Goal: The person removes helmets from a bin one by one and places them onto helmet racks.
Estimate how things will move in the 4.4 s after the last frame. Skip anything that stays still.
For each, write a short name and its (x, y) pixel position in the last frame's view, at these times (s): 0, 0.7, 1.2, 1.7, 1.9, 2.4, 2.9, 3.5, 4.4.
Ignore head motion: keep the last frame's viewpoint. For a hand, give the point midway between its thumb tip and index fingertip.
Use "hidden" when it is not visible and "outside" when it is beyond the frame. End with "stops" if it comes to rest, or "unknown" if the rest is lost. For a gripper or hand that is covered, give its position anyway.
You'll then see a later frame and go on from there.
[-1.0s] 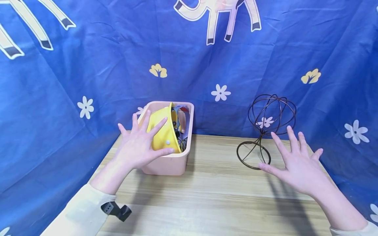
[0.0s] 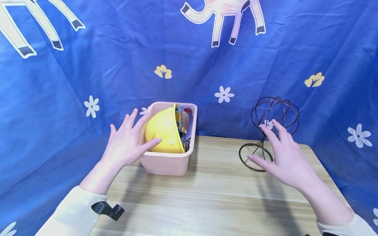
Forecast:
left hand: (145, 125) (134, 123) (131, 123) (129, 127) (127, 128) (126, 132) stops
right hand: (245, 141) (228, 133) (219, 130) (209, 129) (205, 129) (193, 130) (184, 128) (172, 129) (161, 130)

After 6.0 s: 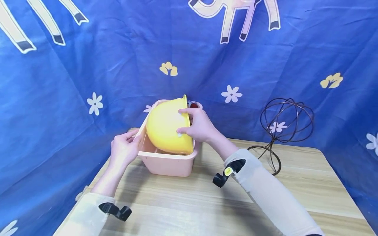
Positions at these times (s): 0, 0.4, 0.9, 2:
yellow hard hat: (169, 126) (169, 119) (175, 108) (219, 89)
right hand: (167, 121) (170, 112) (179, 99) (230, 81)

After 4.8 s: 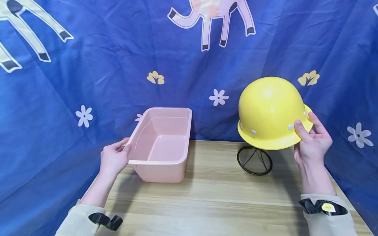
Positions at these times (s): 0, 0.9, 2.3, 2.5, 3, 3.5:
right hand: (294, 117) (292, 127) (288, 131) (289, 132) stops

